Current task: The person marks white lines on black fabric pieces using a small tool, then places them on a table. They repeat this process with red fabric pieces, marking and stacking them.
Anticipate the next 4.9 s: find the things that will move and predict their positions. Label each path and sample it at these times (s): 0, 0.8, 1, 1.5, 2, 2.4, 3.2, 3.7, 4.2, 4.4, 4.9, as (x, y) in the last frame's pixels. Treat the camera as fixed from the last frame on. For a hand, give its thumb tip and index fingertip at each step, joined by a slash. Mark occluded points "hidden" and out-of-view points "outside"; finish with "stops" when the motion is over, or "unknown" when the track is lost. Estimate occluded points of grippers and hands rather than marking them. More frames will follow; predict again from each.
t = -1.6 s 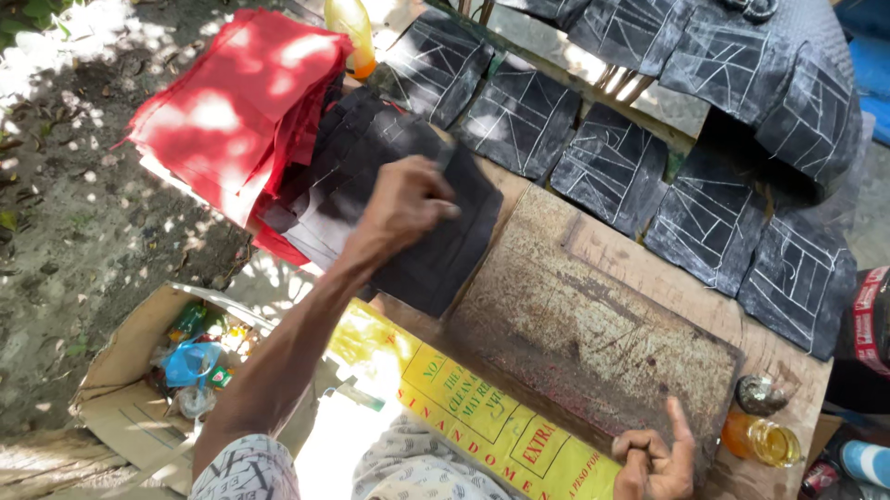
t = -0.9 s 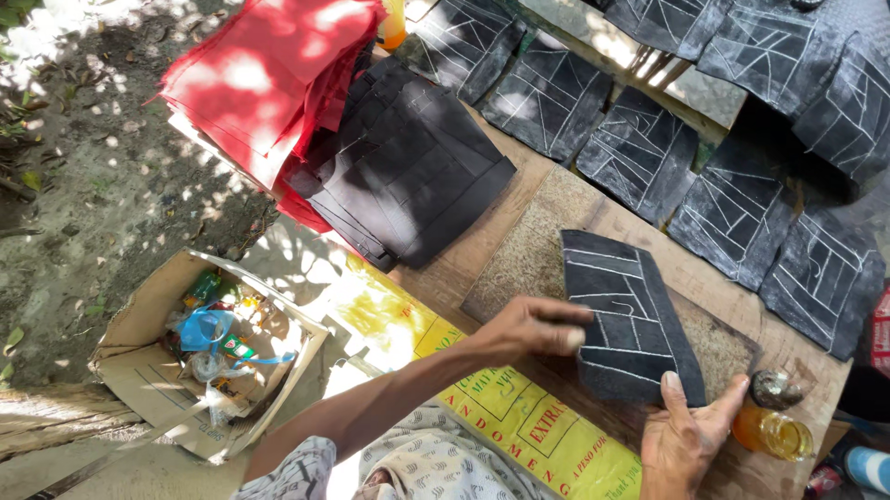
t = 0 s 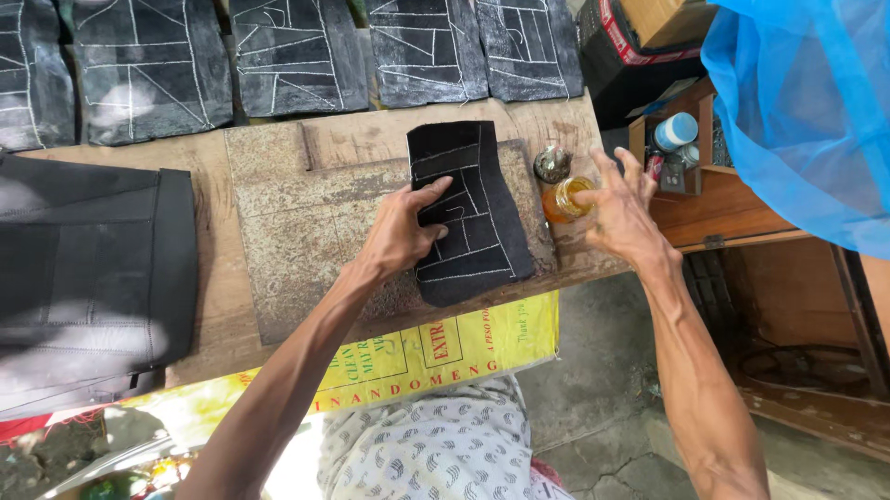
black fabric piece with white stitched lines: (469, 212) (473, 206) (470, 210) (470, 204) (473, 208) (471, 208) (470, 209) (467, 205) (472, 204) (470, 208) (416, 215)
left hand: (440, 236)/(445, 176) (452, 244)/(449, 162) (452, 243)/(448, 161) (450, 241)/(448, 157) (452, 242)/(447, 163) (451, 240)/(446, 161) (449, 243)/(443, 167) (451, 241)/(445, 162) (451, 241)/(445, 163) (451, 217)/(445, 156) (377, 263)/(363, 215)
right hand: (595, 224)/(573, 198) (534, 331)/(540, 268) (526, 333)/(536, 266) (486, 333)/(481, 282) (492, 326)/(484, 271) (508, 330)/(505, 274) (512, 315)/(498, 276) (545, 318)/(543, 253) (472, 341)/(439, 279) (476, 339)/(439, 283) (606, 231)/(582, 203)

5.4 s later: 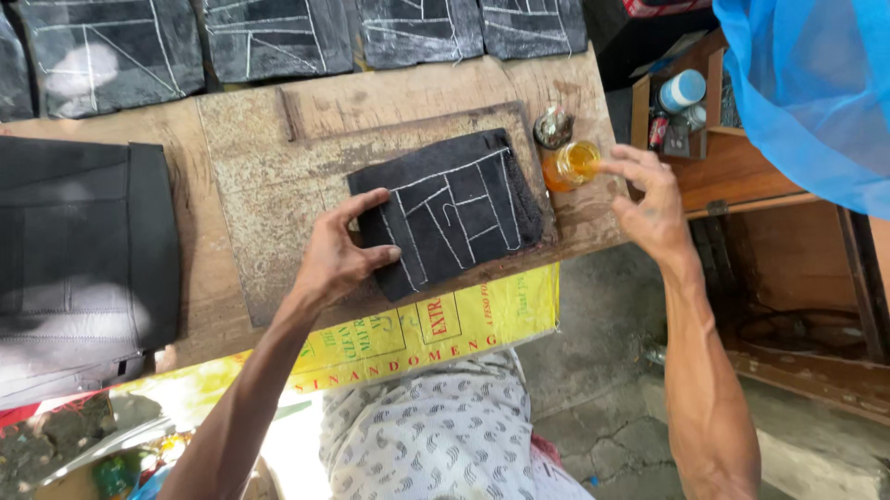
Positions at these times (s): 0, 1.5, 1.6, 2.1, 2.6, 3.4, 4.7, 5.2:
black fabric piece with white stitched lines: (445, 212) (459, 211) (463, 213) (458, 212) (458, 213) (460, 215) (459, 209) (463, 216)
left hand: (399, 262)/(390, 197) (397, 235)/(396, 172) (398, 235)/(397, 173) (396, 235)/(397, 172) (395, 234)/(395, 171) (394, 240)/(395, 176) (393, 234)/(394, 174) (438, 190)/(438, 172)
right hand: (624, 207)/(601, 172) (523, 297)/(536, 226) (492, 305)/(495, 236) (514, 300)/(521, 240) (435, 337)/(398, 274) (593, 221)/(572, 197) (427, 339)/(401, 265) (463, 303)/(420, 281)

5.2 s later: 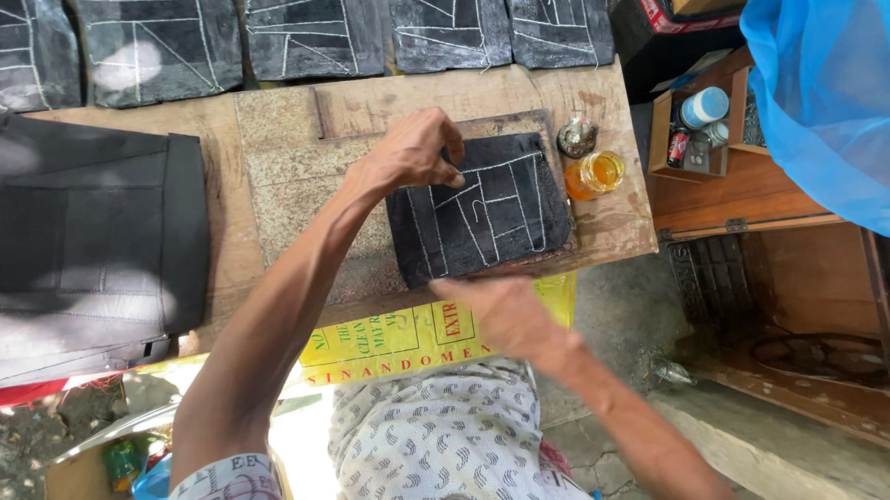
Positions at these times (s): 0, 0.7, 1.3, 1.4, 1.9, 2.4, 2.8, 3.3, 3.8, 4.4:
black fabric piece with white stitched lines: (477, 208) (497, 137) (474, 170) (470, 175) (475, 173) (478, 174) (476, 174) (477, 173) (475, 176) (481, 179)
left hand: (453, 181)/(453, 163) (449, 172)/(467, 129) (448, 219)/(451, 165) (447, 217)/(452, 164) (446, 217)/(453, 166) (444, 219)/(451, 167) (444, 217)/(450, 166) (443, 215)/(451, 166) (451, 185)/(441, 131) (468, 131)/(451, 100)
right hand: (475, 293)/(434, 270) (634, 187)/(611, 160) (538, 305)/(539, 241) (528, 311)/(535, 239) (515, 298)/(529, 234) (499, 294)/(495, 233) (511, 313)/(506, 256) (486, 314)/(458, 246) (503, 327)/(477, 260) (555, 302)/(537, 250)

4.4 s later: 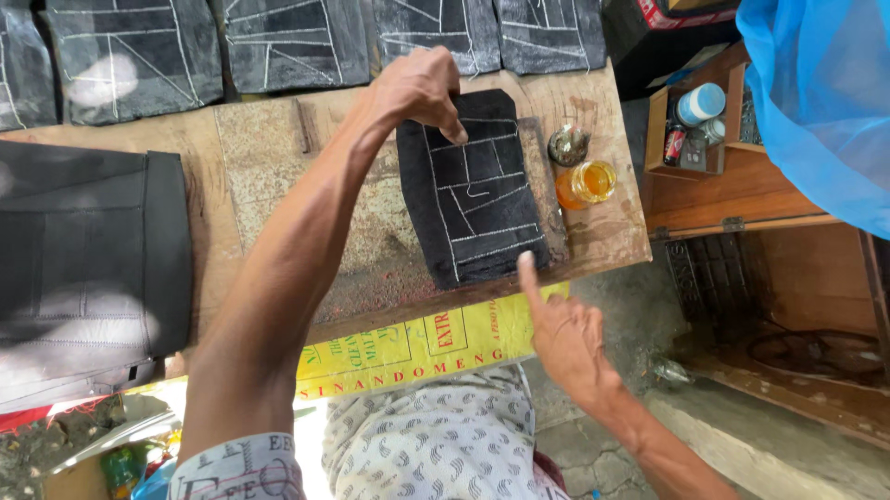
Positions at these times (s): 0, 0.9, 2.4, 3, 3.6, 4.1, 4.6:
black fabric piece with white stitched lines: (471, 189) (449, 203) (455, 224) stops
left hand: (456, 141)/(438, 109) (395, 218)/(378, 156) (403, 240)/(358, 189) stops
right hand: (549, 315)/(530, 262) (637, 208)/(611, 185) (518, 314)/(525, 245) (445, 346)/(426, 279) (484, 342)/(466, 282) (542, 312)/(538, 253) (443, 348)/(416, 284)

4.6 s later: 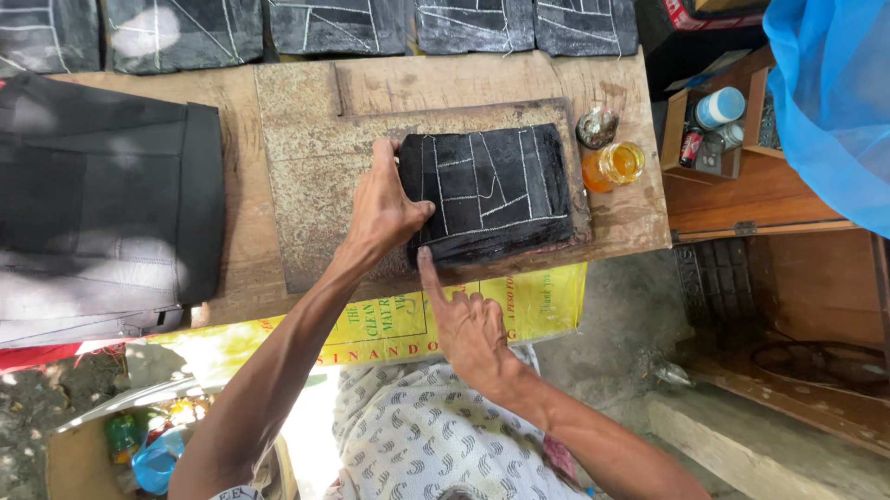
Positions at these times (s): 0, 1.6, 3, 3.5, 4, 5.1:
black fabric piece with white stitched lines: (485, 196) (484, 203) outside outside hidden hidden
stack of black fabric pieces: (72, 221) (72, 221) (72, 221) (72, 221) (72, 221) (95, 229)
left hand: (429, 203)/(399, 149) (424, 217)/(404, 153) outside (257, 65)/(267, 33) outside outside
right hand: (463, 319)/(442, 252) (570, 245)/(574, 185) unknown

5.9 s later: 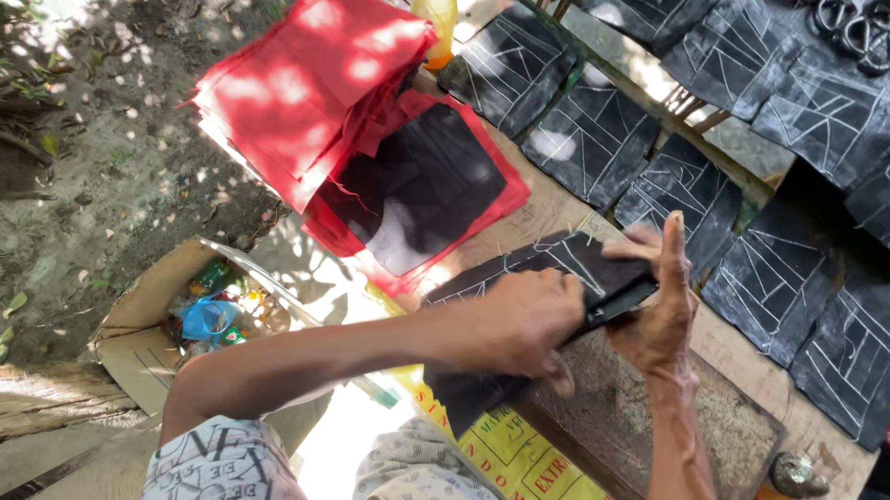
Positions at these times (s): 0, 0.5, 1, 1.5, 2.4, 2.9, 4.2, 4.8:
stack of black fabric pieces: (515, 326) (526, 333) (534, 337) (536, 324) (532, 305) (537, 313) hidden hidden
black fabric piece with white stitched lines: (417, 183) (433, 188) (527, 291) (528, 286) (528, 286) (532, 288) hidden hidden
stack of red fabric pieces with orange pocket: (438, 222) (438, 222) (438, 222) (433, 191) (457, 203) (466, 209) (464, 221) (467, 218)
left hand: (559, 340)/(550, 289) (433, 180)/(410, 156) (547, 392)/(568, 327) (455, 184)/(406, 110) (455, 207)/(416, 168) (459, 201)/(436, 160) (451, 205)/(415, 145) (445, 204)/(441, 179)
right hand: (634, 268)/(661, 215) (579, 290)/(668, 219) (597, 292)/(689, 242) (610, 306)/(693, 257) (594, 343)/(657, 333) (569, 313)/(668, 314) (587, 310)/(645, 281) (535, 324)/(575, 294)

